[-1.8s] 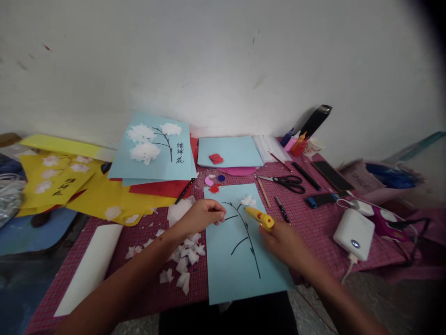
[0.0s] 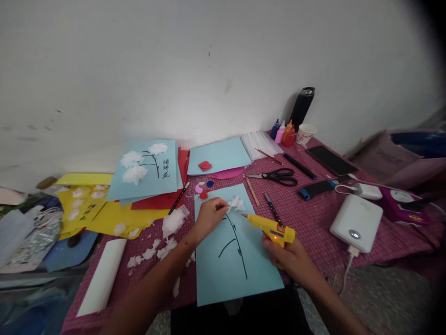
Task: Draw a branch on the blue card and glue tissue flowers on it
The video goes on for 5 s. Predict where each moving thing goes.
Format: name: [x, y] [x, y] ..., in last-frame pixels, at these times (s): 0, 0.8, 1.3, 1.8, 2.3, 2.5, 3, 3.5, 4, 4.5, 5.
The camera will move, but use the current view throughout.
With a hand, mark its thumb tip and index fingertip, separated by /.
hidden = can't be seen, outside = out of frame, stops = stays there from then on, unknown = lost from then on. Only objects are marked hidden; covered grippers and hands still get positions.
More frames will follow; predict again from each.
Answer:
yellow hot glue gun: [272, 230] [272, 231] [273, 231] [272, 231] [271, 232] [273, 232] [271, 231] [255, 231] [253, 231] [258, 233] [264, 234]
white tissue petal: hidden hidden hidden hidden hidden hidden [191, 251] [222, 240] [233, 246] [236, 242] [236, 247]
left hand: [226, 209]/[228, 210] [227, 209]/[228, 212] [230, 207]/[229, 214] [229, 206]/[229, 210] [226, 206]/[227, 203] [202, 210]/[204, 206] [190, 250]/[192, 253] [220, 241]/[220, 246] [230, 248]/[234, 251] [234, 243]/[241, 248] [240, 254]/[242, 234]
right hand: [263, 240]/[265, 244] [262, 241]/[264, 243] [262, 242]/[264, 243] [263, 242]/[263, 243] [261, 243]/[263, 245] [260, 244]/[262, 243] [260, 243]/[261, 244] [235, 246]/[238, 237] [234, 244]/[242, 239] [235, 241]/[242, 237] [242, 242]/[247, 240]

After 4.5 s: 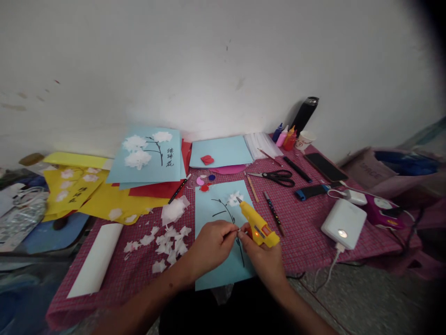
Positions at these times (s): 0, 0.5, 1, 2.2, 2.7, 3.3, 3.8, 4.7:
yellow hot glue gun: [259, 225] [266, 226] [266, 223] [251, 197] [248, 198] [250, 198] [251, 197] hidden
white tissue petal: [238, 232] [238, 237] [238, 231] [232, 204] [232, 205] [232, 202] stops
left hand: [236, 233]/[242, 238] [242, 243]/[245, 225] [237, 230]/[235, 232] [230, 217]/[233, 219] [231, 216]/[234, 218] [230, 208]/[233, 211] [230, 204]/[233, 206] [232, 203]/[233, 205]
right hand: [238, 231]/[243, 228] [245, 232]/[248, 231] [249, 228]/[252, 225] [253, 206]/[249, 209] [252, 208]/[250, 211] [253, 207]/[251, 210] [254, 207]/[249, 207] unknown

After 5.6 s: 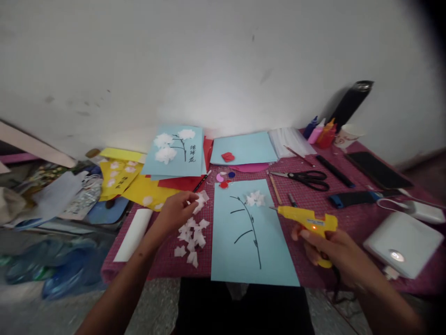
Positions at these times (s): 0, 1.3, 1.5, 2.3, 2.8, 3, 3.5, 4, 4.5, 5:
yellow hot glue gun: [311, 223] [303, 229] [305, 229] [309, 230] [313, 230] [311, 229] [300, 228] [303, 210] [298, 216] [294, 219]
white tissue petal: hidden [240, 224] [254, 217] [257, 210] [258, 207] [257, 206] [257, 210] stops
left hand: [199, 205]/[201, 204] [235, 218]/[236, 223] [250, 214]/[250, 220] [252, 214]/[254, 215] [254, 209]/[256, 212] [252, 208]/[254, 212] [252, 211]/[254, 215] stops
right hand: [300, 229]/[295, 236] [295, 235]/[290, 245] [297, 235]/[291, 245] [302, 236]/[293, 245] [306, 237]/[295, 245] [305, 237]/[295, 245] [289, 236]/[292, 243] [307, 223]/[301, 211] [303, 227]/[308, 214] [298, 231]/[305, 219]

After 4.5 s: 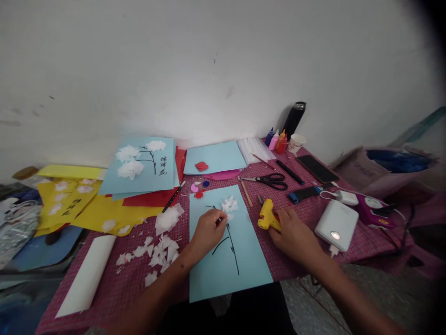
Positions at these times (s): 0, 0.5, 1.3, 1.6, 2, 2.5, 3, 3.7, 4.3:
left hand: [224, 219]/[227, 222] [225, 219]/[228, 222] [229, 223]/[233, 223] [230, 226]/[234, 220] [226, 220]/[230, 220] [228, 217]/[232, 220] [228, 213]/[231, 216] [228, 213]/[230, 207] [227, 214]/[228, 205]
right hand: [272, 225]/[275, 213] [268, 230]/[273, 218] [237, 225]/[230, 222] [237, 227]/[228, 223] [241, 239]/[234, 238] [249, 247]/[244, 251] stops

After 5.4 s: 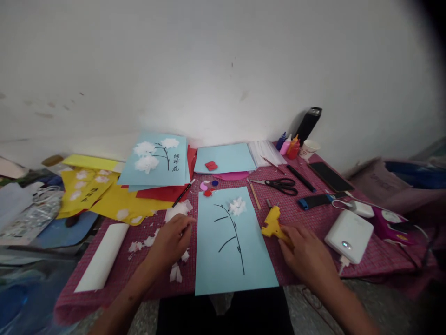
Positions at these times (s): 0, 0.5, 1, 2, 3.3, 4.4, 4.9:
yellow hot glue gun: [273, 224] [277, 221] [315, 228] [287, 227] [263, 211] [260, 217] [266, 210]
left hand: [190, 226]/[196, 225] [162, 238]/[167, 235] [168, 248]/[181, 243] [237, 224]/[248, 216] unknown
right hand: [283, 239]/[281, 230] [286, 236]/[283, 219] [298, 235]/[285, 232] [279, 235]/[277, 237] [261, 222]/[257, 221] [257, 229]/[256, 233] [262, 221]/[265, 228]

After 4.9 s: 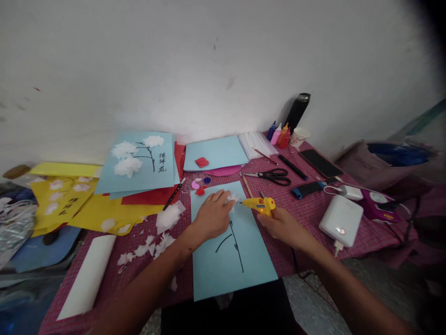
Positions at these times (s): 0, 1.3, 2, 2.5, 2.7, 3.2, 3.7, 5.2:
yellow hot glue gun: [261, 205] [277, 189] [282, 200] [284, 205] stops
white tissue petal: hidden hidden hidden hidden hidden [173, 252] [173, 246] [215, 237]
left hand: [227, 215]/[235, 202] [227, 216]/[235, 203] [227, 216]/[236, 202] [228, 218]/[238, 203] [216, 215]/[228, 201] [165, 252]/[179, 249] [170, 251]/[170, 256] [219, 238]/[215, 234]
right hand: [258, 217]/[261, 223] [272, 192]/[277, 198] [282, 207]/[292, 214] [272, 218]/[273, 217] [260, 230]/[262, 232] [220, 254]/[219, 257] [210, 254]/[204, 251] [220, 245]/[216, 241]

